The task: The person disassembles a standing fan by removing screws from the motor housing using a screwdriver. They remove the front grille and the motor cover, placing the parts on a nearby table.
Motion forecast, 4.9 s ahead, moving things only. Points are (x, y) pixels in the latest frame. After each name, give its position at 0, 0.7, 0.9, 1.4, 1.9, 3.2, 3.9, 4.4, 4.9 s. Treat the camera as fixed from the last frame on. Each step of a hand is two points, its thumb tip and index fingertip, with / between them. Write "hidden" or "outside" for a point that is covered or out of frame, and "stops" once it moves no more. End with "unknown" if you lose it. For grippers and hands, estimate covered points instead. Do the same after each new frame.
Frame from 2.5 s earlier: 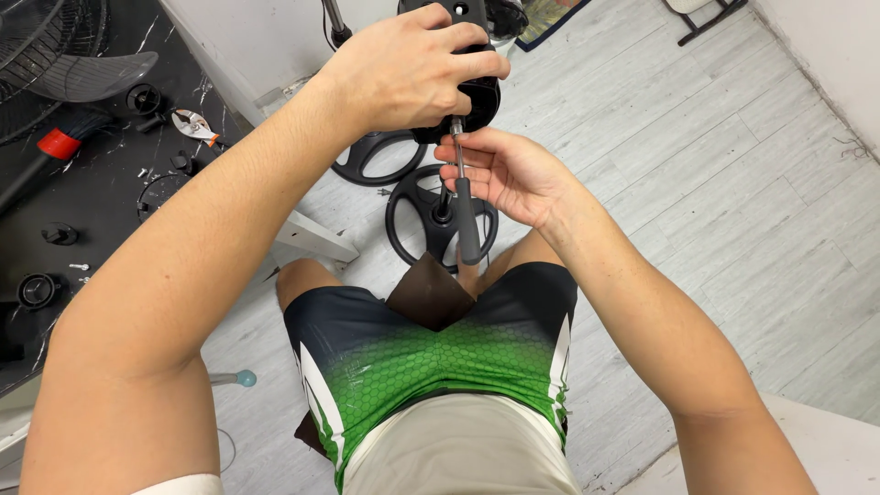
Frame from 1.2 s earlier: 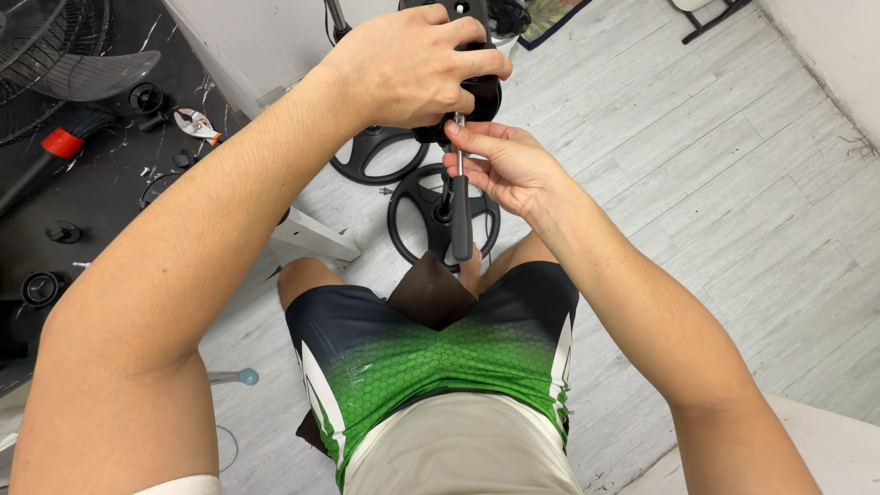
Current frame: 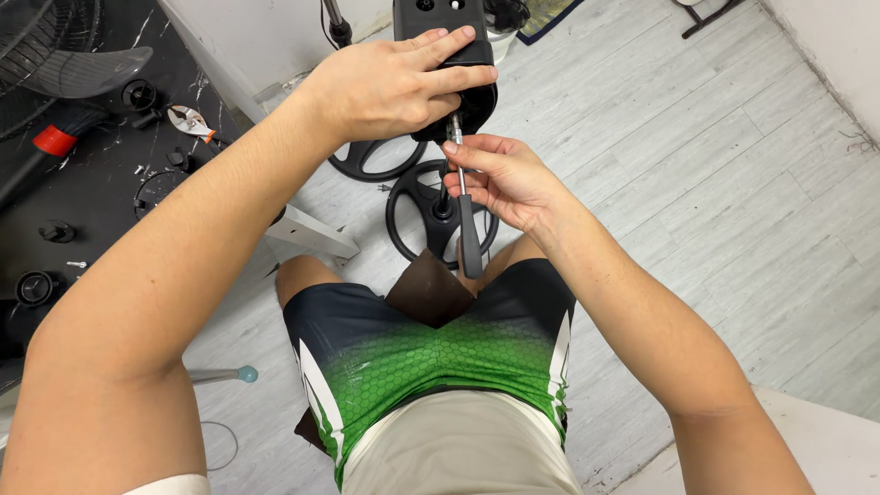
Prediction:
black-handled screwdriver: (465, 206) (467, 203) (473, 199) (498, 183) (488, 189) (479, 134) (556, 121) (559, 112) (560, 99)
left hand: (437, 106)/(445, 95) (444, 116)/(456, 96) (451, 115)/(458, 99) (456, 106)/(456, 88) (457, 126)/(459, 92) (440, 110)/(434, 89) (437, 104)/(434, 83) stops
right hand: (451, 144)/(451, 146) (455, 140)/(453, 145) (459, 134)/(458, 141) (470, 117)/(466, 130) (478, 103)/(477, 126) (453, 117)/(453, 103) (470, 113)/(452, 95) (473, 118)/(448, 95) (451, 105)/(453, 90)

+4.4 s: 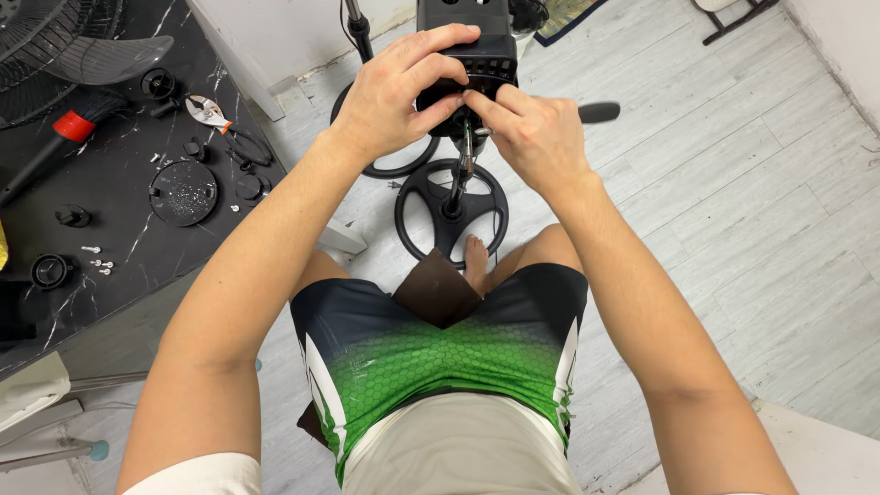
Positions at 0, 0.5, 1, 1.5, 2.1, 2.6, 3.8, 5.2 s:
black-handled screwdriver: (580, 114) (583, 101) (572, 107) (575, 104) (482, 129) (327, 163) (250, 155) (468, 182)
small silver screw: (463, 95) (464, 93) (457, 90) (459, 94) (430, 97) (297, 159) (227, 198) (239, 197)
left hand: (459, 98)/(452, 78) (458, 96)/(450, 77) (450, 91)/(452, 73) (450, 93)/(452, 74) (431, 103)/(432, 84) (293, 160)/(301, 151) (224, 204)/(216, 195) (489, 59)/(501, 9)
right hand: (492, 116)/(468, 92) (470, 102)/(473, 87) (473, 110)/(464, 87) (485, 104)/(470, 93) (439, 104)/(433, 92) (295, 165)/(289, 150) (239, 168)/(233, 164) (456, 194)/(455, 142)

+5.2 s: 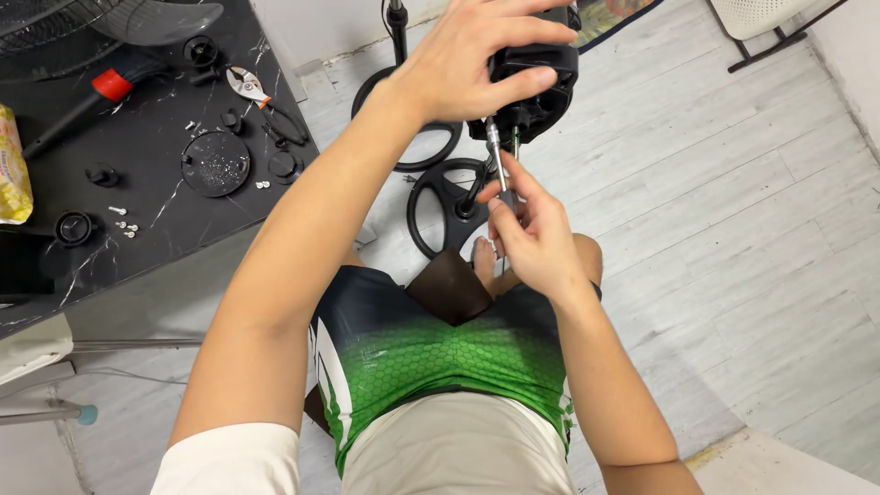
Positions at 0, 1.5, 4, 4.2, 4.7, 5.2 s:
black-handled screwdriver: (505, 193) (534, 188) (500, 188) (505, 190) (501, 188) (497, 194)
left hand: (544, 77)/(562, 30) (577, 66)/(565, 42) (564, 70)/(556, 19) (557, 76)/(553, 32) (541, 73)/(536, 27) (540, 71)/(535, 25)
right hand: (492, 203)/(495, 152) (541, 187)/(530, 172) (506, 164)/(486, 167) (507, 166)/(487, 171) (503, 158)/(481, 165) (492, 150)/(488, 160)

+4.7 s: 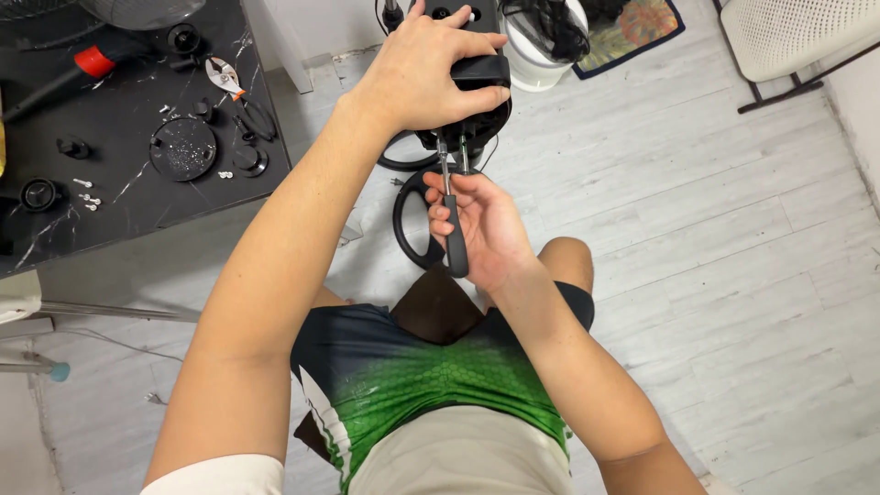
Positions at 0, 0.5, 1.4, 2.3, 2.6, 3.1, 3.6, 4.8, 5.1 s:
black-handled screwdriver: (450, 206) (444, 212) (436, 208) (421, 189) (432, 196) (432, 191) (420, 196) stops
left hand: (499, 95)/(500, 45) (498, 91)/(499, 43) (487, 79)/(457, 2) (430, 130)/(439, 159) (438, 148)/(438, 166) (435, 137)/(448, 159) (434, 110)/(444, 130) stops
right hand: (455, 176)/(432, 179) (445, 166)/(438, 176) (444, 164)/(423, 169) (446, 170)/(413, 167) (441, 168)/(430, 174) (448, 168)/(428, 171) (440, 168)/(410, 157) (436, 158)/(421, 160) (443, 162)/(417, 155)

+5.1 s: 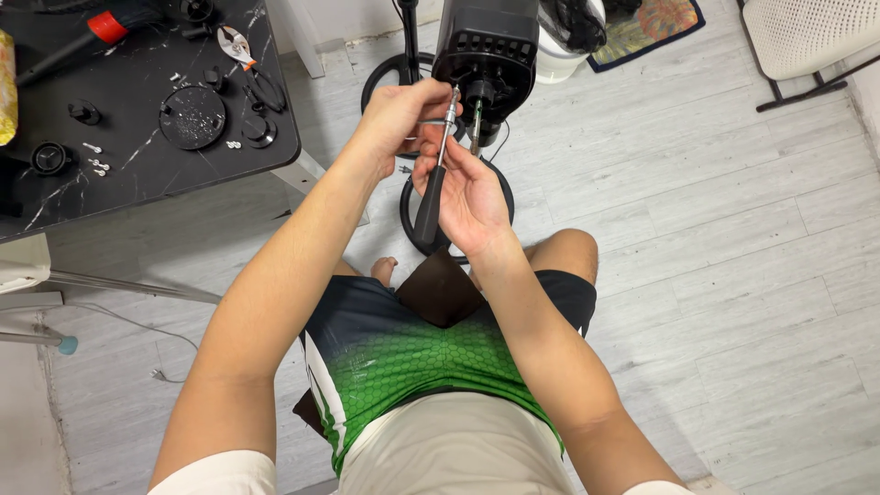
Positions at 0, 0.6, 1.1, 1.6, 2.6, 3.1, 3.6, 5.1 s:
black-handled screwdriver: (437, 173) (436, 179) (435, 179) (440, 185) (446, 180) (447, 180) (450, 181) (291, 151)
small silver screw: (455, 91) (455, 100) (458, 97) (458, 97) (457, 94) (455, 92) (462, 94) (249, 165)
left hand: (443, 83)/(454, 104) (452, 85)/(452, 108) (448, 88)/(454, 114) (456, 88)/(449, 112) (451, 86)/(451, 103) (446, 86)/(452, 100) (459, 88)/(461, 102) (268, 169)/(263, 157)
right hand: (456, 139)/(430, 131) (447, 122)/(429, 129) (451, 133)/(423, 119) (447, 136)/(438, 143) (448, 131)/(441, 142) (449, 136)/(445, 147) (451, 138)/(443, 145) (265, 161)/(276, 167)

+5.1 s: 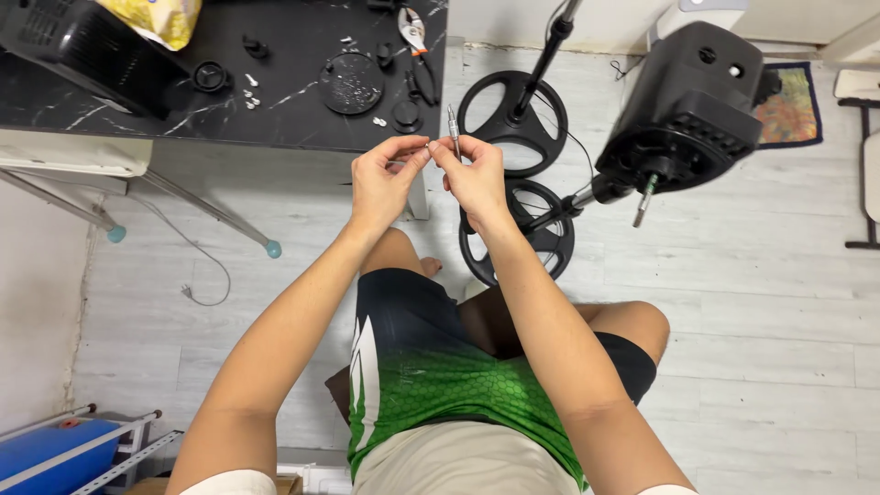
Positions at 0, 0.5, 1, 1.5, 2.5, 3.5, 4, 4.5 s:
black-handled screwdriver: (455, 142) (408, 126) (406, 127) (412, 151) (568, 239) (628, 229) (627, 230) (643, 238)
small silver screw: (428, 144) (381, 128) (378, 124) (377, 123) (414, 129) stops
left hand: (429, 150)/(426, 137) (384, 139)/(379, 132) (383, 131)/(376, 129) (384, 129)/(376, 122) (703, 167)/(722, 80) unknown
right hand: (430, 143)/(432, 150) (394, 133)/(396, 131) (394, 133)/(393, 131) (403, 137)/(393, 135) (577, 211)/(566, 194) (630, 226)/(626, 196) (633, 223)/(627, 196) (657, 234)/(636, 209)

